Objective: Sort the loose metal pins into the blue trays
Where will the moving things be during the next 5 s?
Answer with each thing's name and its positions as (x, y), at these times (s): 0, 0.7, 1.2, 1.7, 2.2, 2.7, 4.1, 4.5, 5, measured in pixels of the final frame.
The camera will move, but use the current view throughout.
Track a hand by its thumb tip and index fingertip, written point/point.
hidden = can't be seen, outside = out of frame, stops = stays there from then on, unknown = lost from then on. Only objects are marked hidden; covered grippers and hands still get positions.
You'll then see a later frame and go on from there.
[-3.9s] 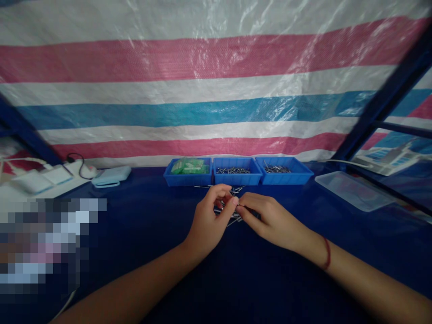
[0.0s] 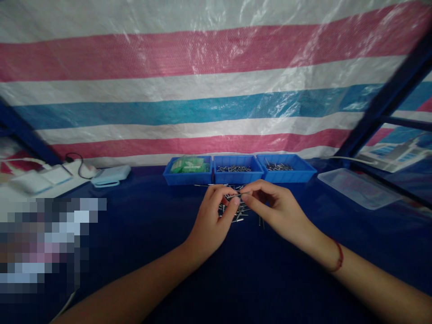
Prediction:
silver metal pin: (238, 194) (275, 155) hidden hidden hidden hidden hidden hidden hidden
left hand: (236, 198)/(239, 195) (237, 206)/(240, 203) (238, 222)/(234, 220) (228, 217)/(229, 218) (236, 204)/(238, 204) (235, 201)/(237, 200) (244, 217)/(244, 211) (239, 213)/(239, 213) (234, 204)/(237, 205)
right hand: (243, 196)/(240, 195) (278, 161)/(274, 166) (265, 172)/(264, 165) (248, 202)/(244, 207) (240, 211)/(240, 213) (239, 209)/(239, 215) (282, 158)/(284, 160) (260, 179)/(258, 179) (240, 198)/(237, 200)

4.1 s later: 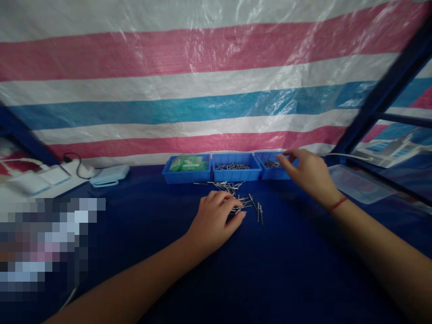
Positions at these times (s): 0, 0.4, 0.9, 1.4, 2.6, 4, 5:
silver metal pin: hidden hidden (235, 197) (236, 197) (284, 148) hidden hidden
left hand: (243, 213)/(243, 208) (237, 210)/(238, 210) (232, 201)/(235, 202) (235, 203)/(238, 202) (235, 211)/(240, 208) (235, 204)/(234, 200) (236, 203)/(236, 203)
right hand: (279, 155)/(281, 158) (258, 176)/(256, 176) (238, 195)/(235, 197) (238, 196)/(236, 198) (285, 155)/(283, 160) (236, 210)/(234, 215) (234, 209)/(233, 214)

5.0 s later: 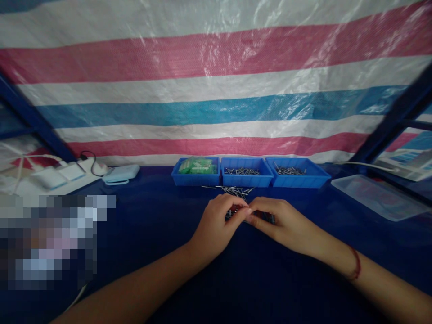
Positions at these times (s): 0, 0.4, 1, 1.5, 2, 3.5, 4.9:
silver metal pin: hidden (248, 206) (293, 157) hidden hidden hidden hidden
left hand: (248, 211)/(248, 211) (243, 206)/(246, 205) (243, 212)/(249, 209) (248, 219)/(248, 221) (247, 212)/(249, 213) (245, 206)/(249, 204) (236, 226)/(240, 218)
right hand: (245, 217)/(244, 222) (252, 209)/(249, 211) (298, 161)/(297, 164) (267, 187)/(263, 185) (265, 193)/(258, 194) (255, 202)/(250, 202) (264, 195)/(263, 196)

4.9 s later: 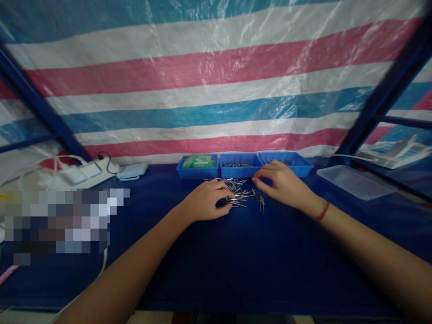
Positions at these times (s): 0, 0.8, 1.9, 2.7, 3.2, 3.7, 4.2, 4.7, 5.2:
silver metal pin: hidden hidden (237, 189) (238, 188) (259, 155) hidden hidden hidden hidden
left hand: (231, 205)/(235, 200) (237, 204)/(238, 205) (235, 194)/(239, 189) (235, 191)/(236, 190) (238, 195)/(238, 179) (255, 212)/(259, 208) (247, 203)/(246, 207) (234, 188)/(236, 184) (235, 188)/(238, 187)
right hand: (254, 180)/(255, 182) (246, 191)/(248, 197) (240, 189)/(239, 190) (242, 189)/(239, 191) (266, 161)/(263, 164) (271, 161)/(271, 157) (260, 171)/(255, 171) (242, 191)/(237, 192) (240, 194)/(232, 193)

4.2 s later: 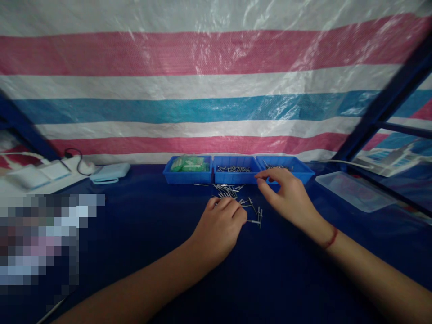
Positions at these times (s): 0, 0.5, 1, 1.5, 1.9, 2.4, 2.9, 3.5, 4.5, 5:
left hand: (244, 218)/(243, 221) (230, 201)/(232, 195) (232, 201)/(235, 199) (232, 201)/(238, 199) (230, 199)/(235, 196) (234, 200)/(239, 200) (213, 204)/(219, 205) (225, 205)/(225, 209) (234, 204)/(239, 209) (234, 204)/(237, 202)
right hand: (260, 180)/(255, 180) (240, 204)/(233, 205) (237, 208)/(227, 206) (238, 206)/(231, 207) (240, 197)/(239, 199) (248, 198)/(245, 197) (280, 163)/(282, 158) (241, 203)/(236, 198) (238, 203)/(235, 204) (239, 203)/(236, 203)

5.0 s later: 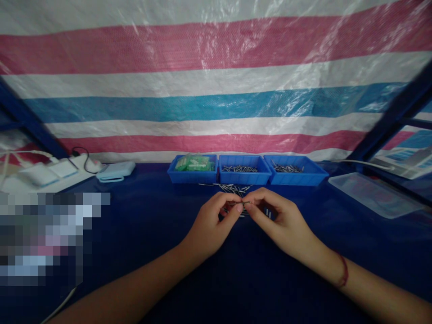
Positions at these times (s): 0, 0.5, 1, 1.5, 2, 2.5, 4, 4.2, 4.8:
silver metal pin: (244, 202) (239, 203) (296, 157) hidden hidden hidden hidden hidden hidden
silver metal pin: hidden hidden hidden hidden hidden (239, 200) (239, 205) (247, 184) hidden
left hand: (241, 207)/(244, 204) (239, 205)/(239, 203) (234, 199)/(236, 191) (234, 215)/(239, 212) (234, 211)/(234, 212) (230, 199)/(233, 203) (238, 205)/(235, 204) (238, 207)/(234, 198) (239, 219)/(240, 219)
right hand: (247, 206)/(244, 205) (243, 210)/(240, 215) (293, 161)/(291, 169) (264, 181)/(269, 197) (248, 202)/(255, 219) (244, 203)/(241, 200) (239, 210)/(236, 216) (251, 192)/(246, 201) (274, 175)/(268, 178)

